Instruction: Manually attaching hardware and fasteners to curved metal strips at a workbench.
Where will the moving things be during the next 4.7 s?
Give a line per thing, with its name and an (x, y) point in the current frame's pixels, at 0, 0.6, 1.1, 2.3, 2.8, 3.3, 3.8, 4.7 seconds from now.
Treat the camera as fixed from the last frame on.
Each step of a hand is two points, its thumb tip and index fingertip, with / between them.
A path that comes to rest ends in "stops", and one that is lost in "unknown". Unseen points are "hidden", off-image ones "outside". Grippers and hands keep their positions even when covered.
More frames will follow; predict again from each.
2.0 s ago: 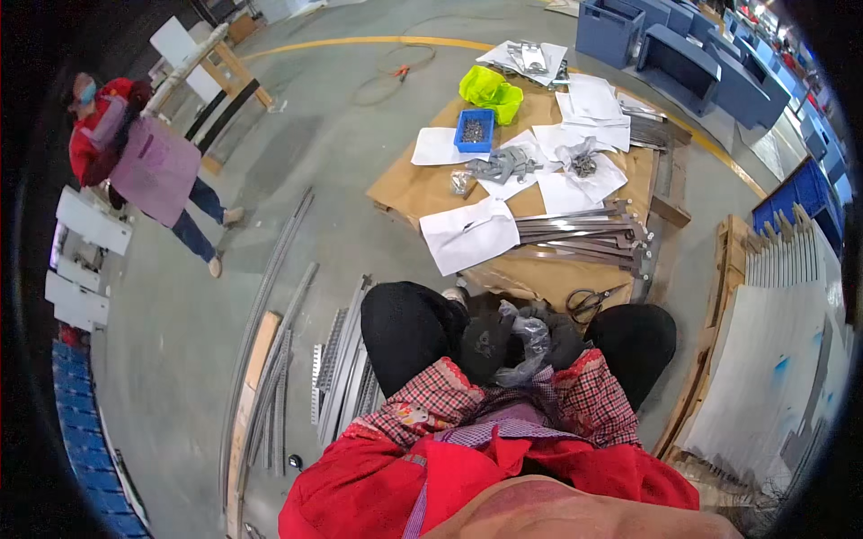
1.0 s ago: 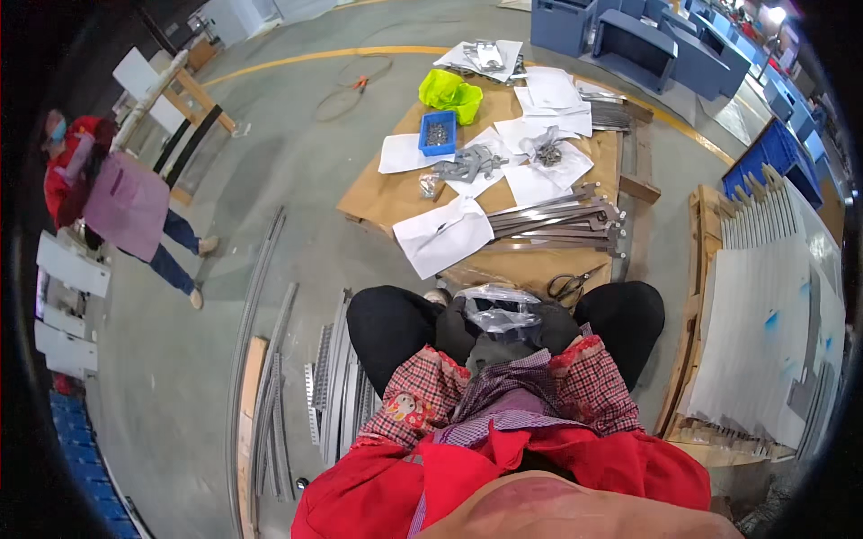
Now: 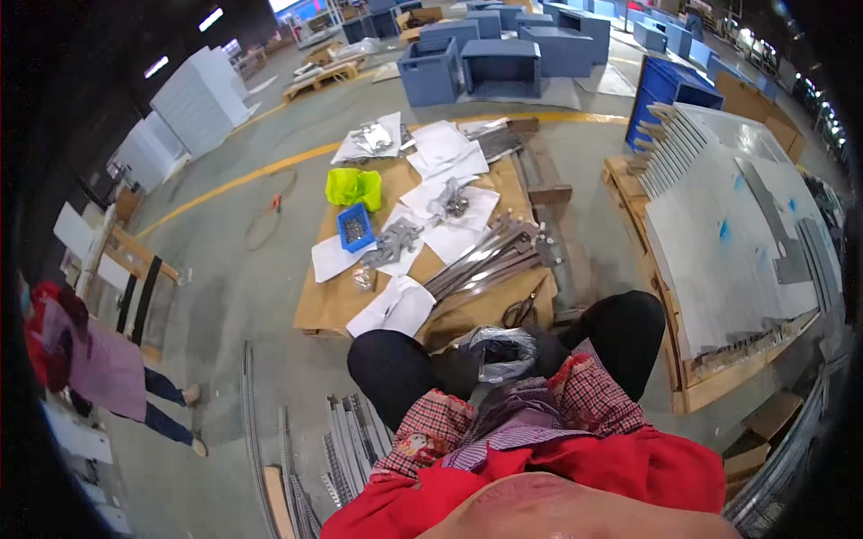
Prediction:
clear plastic bag of black clips: (502, 356) (478, 357) (473, 303) (443, 204) (366, 110) (366, 90) (331, 96) (302, 118)
left hand: (485, 355)/(473, 345) (461, 348)/(453, 341) (450, 289)/(443, 278) (429, 180)/(421, 189) (344, 111)/(338, 111) (335, 86)/(327, 76) (339, 117)/(341, 95) (312, 121)/(309, 106)
right hand: (523, 339)/(510, 336) (499, 320)/(489, 323) (488, 269)/(466, 262) (433, 53)/(405, 49) (534, 123)/(522, 115) (474, 135)/(463, 120) (424, 127)/(419, 115) (398, 126)/(400, 122)

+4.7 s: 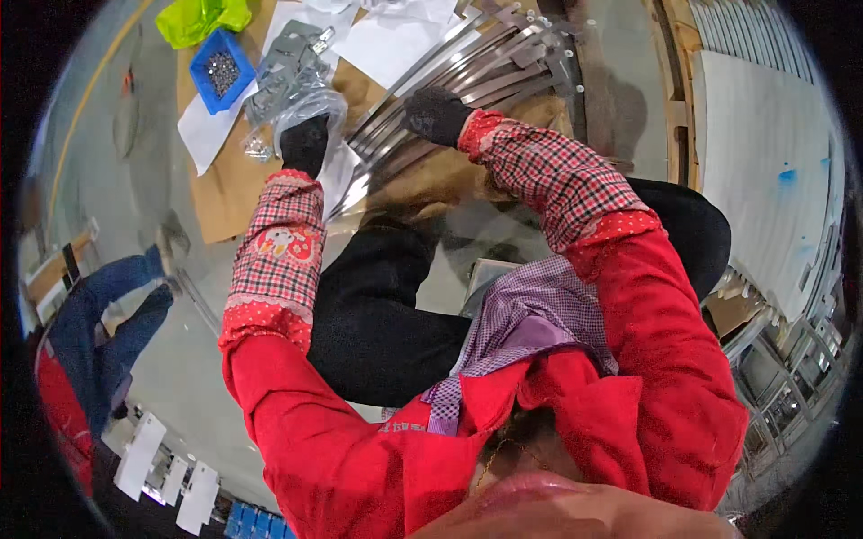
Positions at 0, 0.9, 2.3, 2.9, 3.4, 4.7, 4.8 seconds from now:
clear plastic bag of black clips: (314, 113) (240, 321) (376, 108) (396, 150) stops
long metal strip with hooked end: (434, 119) (402, 271) (576, 117) (590, 90) (584, 98) stops
left hand: (324, 116)/(322, 102) (248, 311)/(244, 313) (376, 128)/(378, 111) (374, 102)/(377, 77) (363, 76)/(385, 88) (372, 101)/(374, 84) (388, 102)/(390, 82)
right hand: (410, 124)/(412, 120) (414, 270)/(413, 263) (599, 136)/(598, 130) (627, 116)/(624, 112) (622, 114)/(617, 107) (611, 117)/(606, 102) (606, 120)/(603, 103)

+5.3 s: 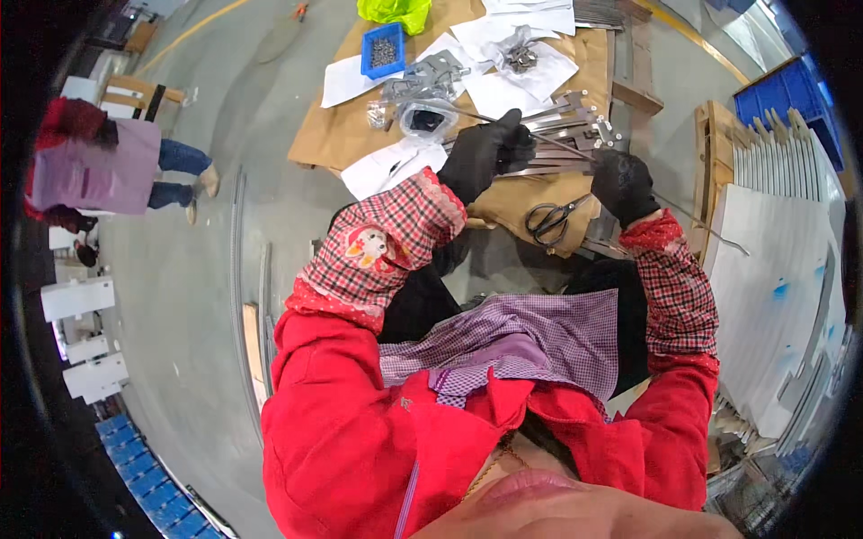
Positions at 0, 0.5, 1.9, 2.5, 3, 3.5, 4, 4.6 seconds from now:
long metal strip with hooked end: (580, 154) (579, 141) (567, 124) (573, 123) (562, 125) (564, 126) (560, 123) (641, 95)
small black square clip: (516, 132) (487, 112) (533, 117) (559, 119) (546, 122) (546, 121) (541, 118) (626, 76)
left hand: (516, 127)/(524, 135) (471, 91)/(486, 105) (523, 117)/(531, 135) (448, 113)/(443, 110) (439, 116)/(435, 109) (437, 115)/(432, 109) (437, 113)/(429, 104) (447, 111)/(439, 106)
right hand: (596, 171)/(597, 161) (609, 170)/(606, 153) (605, 146)/(620, 157) (626, 149)/(640, 163) (613, 152)/(629, 165) (614, 154)/(627, 161) (610, 151)/(621, 158) (655, 123)/(659, 137)

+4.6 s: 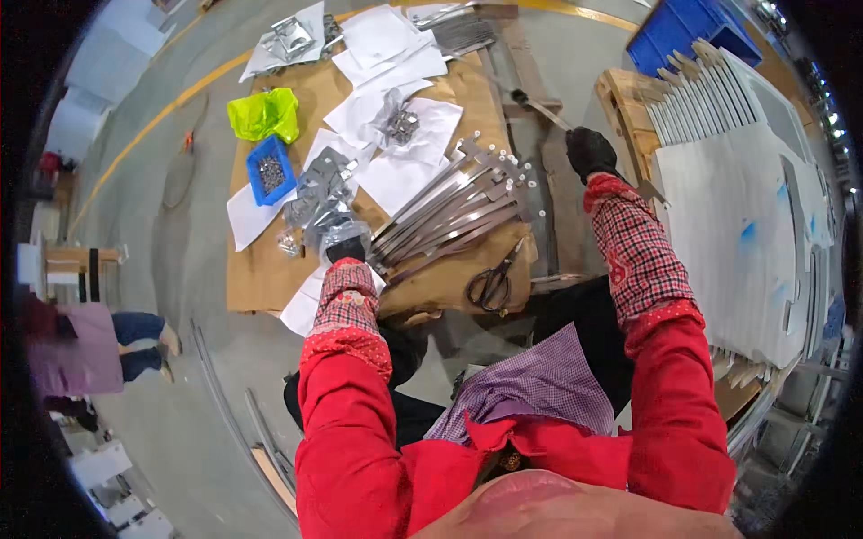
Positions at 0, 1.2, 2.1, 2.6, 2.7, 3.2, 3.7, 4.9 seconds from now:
long metal strip with hooked end: (542, 110) (533, 100) (529, 128) (482, 179) stops
small black square clip: (519, 97) (514, 89) (520, 127) (506, 171) (508, 170) (509, 174) (509, 172) (511, 167)
left hand: (353, 219)/(343, 215) (355, 235)/(342, 226) (317, 204)/(313, 187) (255, 218)/(251, 199) (247, 217)/(248, 198) (241, 215)/(250, 199) (230, 215)/(243, 203) (271, 221)/(259, 206)
right hand: (567, 136)/(576, 147) (549, 117)/(555, 123) (592, 169)/(611, 182) (580, 187)/(609, 197) (579, 186)/(607, 194) (582, 188)/(607, 194) (582, 185)/(607, 193) (585, 185)/(591, 179)

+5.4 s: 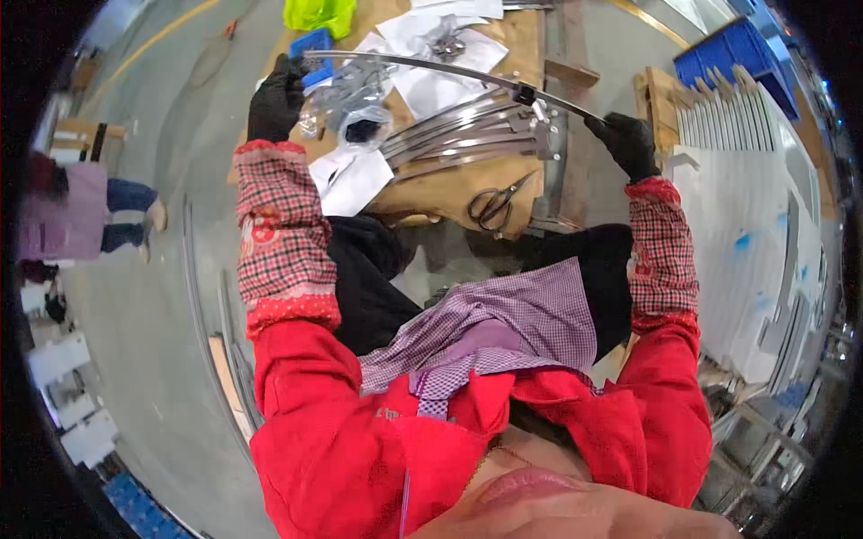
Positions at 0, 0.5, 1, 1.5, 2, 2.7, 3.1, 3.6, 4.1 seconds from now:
long metal strip with hooked end: (510, 85) (518, 85) (515, 69) (493, 75) (484, 80) (502, 98) (502, 94) stops
small black square clip: (525, 94) (511, 86) (501, 66) (505, 83) (504, 88) (471, 99) (477, 93) (472, 92) (468, 90)
small black square clip: (297, 65) (297, 81) (285, 87) (283, 70) (280, 75) (266, 92) stops
left hand: (296, 93)/(297, 65) (297, 88)/(293, 71) (287, 93)/(283, 81) (277, 75)/(282, 66) (268, 83)/(274, 66) (268, 92)/(268, 81) (258, 84)/(271, 76) (255, 88)/(266, 75) (267, 94)/(267, 76)
right hand: (592, 121)/(613, 138) (587, 117)/(607, 130) (581, 108)/(604, 123) (579, 113)/(606, 129) (580, 114)/(603, 128) (554, 121)/(580, 131) (557, 116)/(579, 124) stops

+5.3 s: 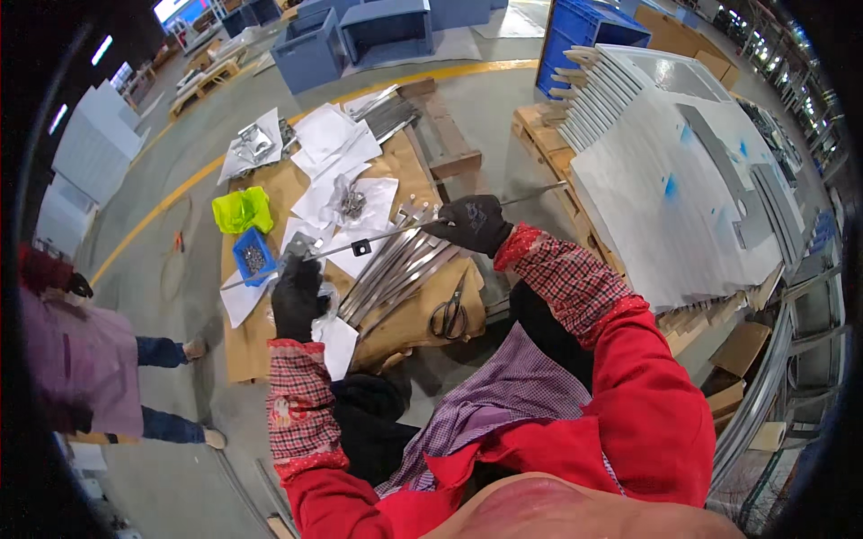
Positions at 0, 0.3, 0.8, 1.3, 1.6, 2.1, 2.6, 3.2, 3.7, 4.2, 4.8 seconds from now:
long metal strip with hooked end: (383, 236) (388, 245) (394, 256) (388, 251) (385, 246) (377, 244) (375, 238) stops
small black square clip: (361, 248) (368, 258) (384, 265) (390, 258) (402, 247) (399, 244) (399, 238) (397, 238) stops
small black square clip: (298, 264) (351, 265) (367, 271) (374, 262) (386, 250) (383, 246) (384, 241) (381, 240) (382, 241) (382, 243) (377, 238)
left hand: (295, 270)/(303, 261) (337, 263)/(354, 258) (350, 267)/(375, 260) (359, 264)/(386, 254) (373, 271)/(390, 268) (322, 290)/(315, 285) (320, 287)/(313, 283) (320, 285)/(315, 281) (318, 288)/(315, 279) (320, 284)/(319, 278) (310, 285)/(307, 281)
right hand: (431, 229)/(450, 222) (426, 240)/(444, 232) (419, 253)/(434, 243) (419, 249)/(434, 239) (427, 246)/(443, 238) (429, 237)/(449, 234) (425, 234)/(443, 230) (423, 233)/(442, 229) (419, 234)/(440, 233) (423, 231)/(443, 228) (416, 230)/(434, 224)

